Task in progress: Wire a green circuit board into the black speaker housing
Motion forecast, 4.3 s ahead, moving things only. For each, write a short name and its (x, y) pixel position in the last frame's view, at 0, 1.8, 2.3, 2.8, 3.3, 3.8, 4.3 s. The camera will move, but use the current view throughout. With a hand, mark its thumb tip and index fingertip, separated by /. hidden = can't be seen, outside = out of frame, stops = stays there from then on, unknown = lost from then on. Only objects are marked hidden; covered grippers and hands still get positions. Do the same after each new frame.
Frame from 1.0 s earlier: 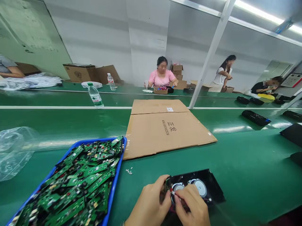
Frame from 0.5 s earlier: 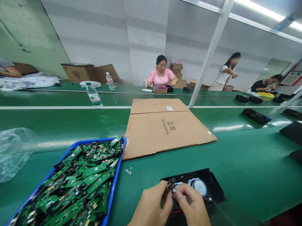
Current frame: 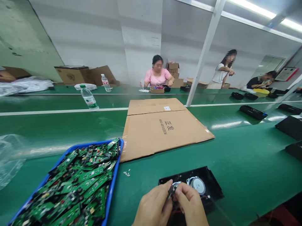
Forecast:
black speaker housing: (191, 190) (170, 190) (173, 188) (172, 192) stops
green circuit board: (171, 191) (151, 181) (154, 181) (154, 181) (155, 175) (157, 177) (159, 177)
left hand: (168, 197)/(174, 185) (147, 181)/(153, 173) (157, 185)/(159, 182) (159, 184)/(160, 183) (158, 177)/(156, 178) (159, 180)/(160, 179) (161, 178)/(164, 178)
right hand: (173, 189)/(174, 202) (185, 184)/(179, 187) (173, 193)/(167, 184) (174, 198)/(163, 200) (166, 184)/(167, 189) (167, 182)/(164, 192) unknown

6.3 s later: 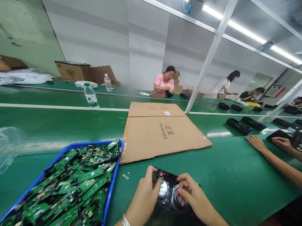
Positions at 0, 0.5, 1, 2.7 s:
green circuit board: (155, 178) (159, 179) stops
left hand: (160, 178)/(160, 179) (162, 179)/(161, 179) (165, 181)/(164, 181) (168, 181)/(165, 177)
right hand: (176, 189)/(176, 186) (172, 186)/(164, 193) (171, 186)/(167, 195) (168, 196)/(165, 177)

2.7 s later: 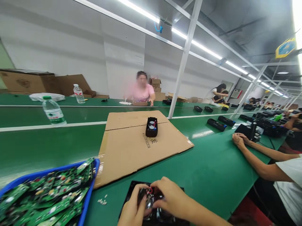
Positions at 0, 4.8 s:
left hand: (151, 193)/(148, 191) (41, 224)/(47, 212)

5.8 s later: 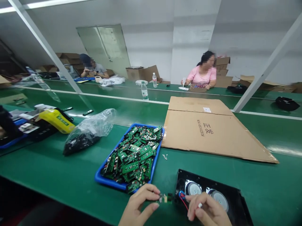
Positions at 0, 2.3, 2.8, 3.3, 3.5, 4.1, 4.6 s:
black speaker housing: (209, 201) (209, 201) (206, 198) (206, 197) (202, 197) (195, 199) (196, 198)
green circuit board: (165, 198) (176, 204) (185, 201) (193, 198) (185, 189) (178, 193) (179, 189)
left hand: (158, 202)/(159, 201) (182, 219)/(178, 194) unknown
right hand: (191, 214)/(189, 215) (183, 209)/(181, 221) (219, 200)/(205, 198) (214, 200)/(210, 204) (210, 212)/(206, 215) (193, 221)/(185, 212) (192, 196)/(191, 199)

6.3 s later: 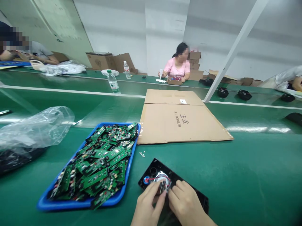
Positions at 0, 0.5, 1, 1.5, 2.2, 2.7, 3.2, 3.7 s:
green circuit board: (162, 188) (162, 188) (163, 191) (157, 187) (165, 189) (163, 192) (163, 194) (161, 198)
left hand: (165, 189)/(168, 183) (165, 188)/(169, 184) (166, 192)/(173, 187) (160, 184)/(163, 180) (165, 190)/(165, 184) (165, 192)/(167, 187) (167, 193)/(169, 187) (163, 194)/(167, 189)
right hand: (172, 190)/(172, 204) (172, 189)/(171, 201) (171, 190)/(169, 193) (176, 198)/(170, 191) (177, 190)/(175, 197) (176, 190)/(173, 196) (176, 191)/(170, 188) (175, 191)/(171, 185)

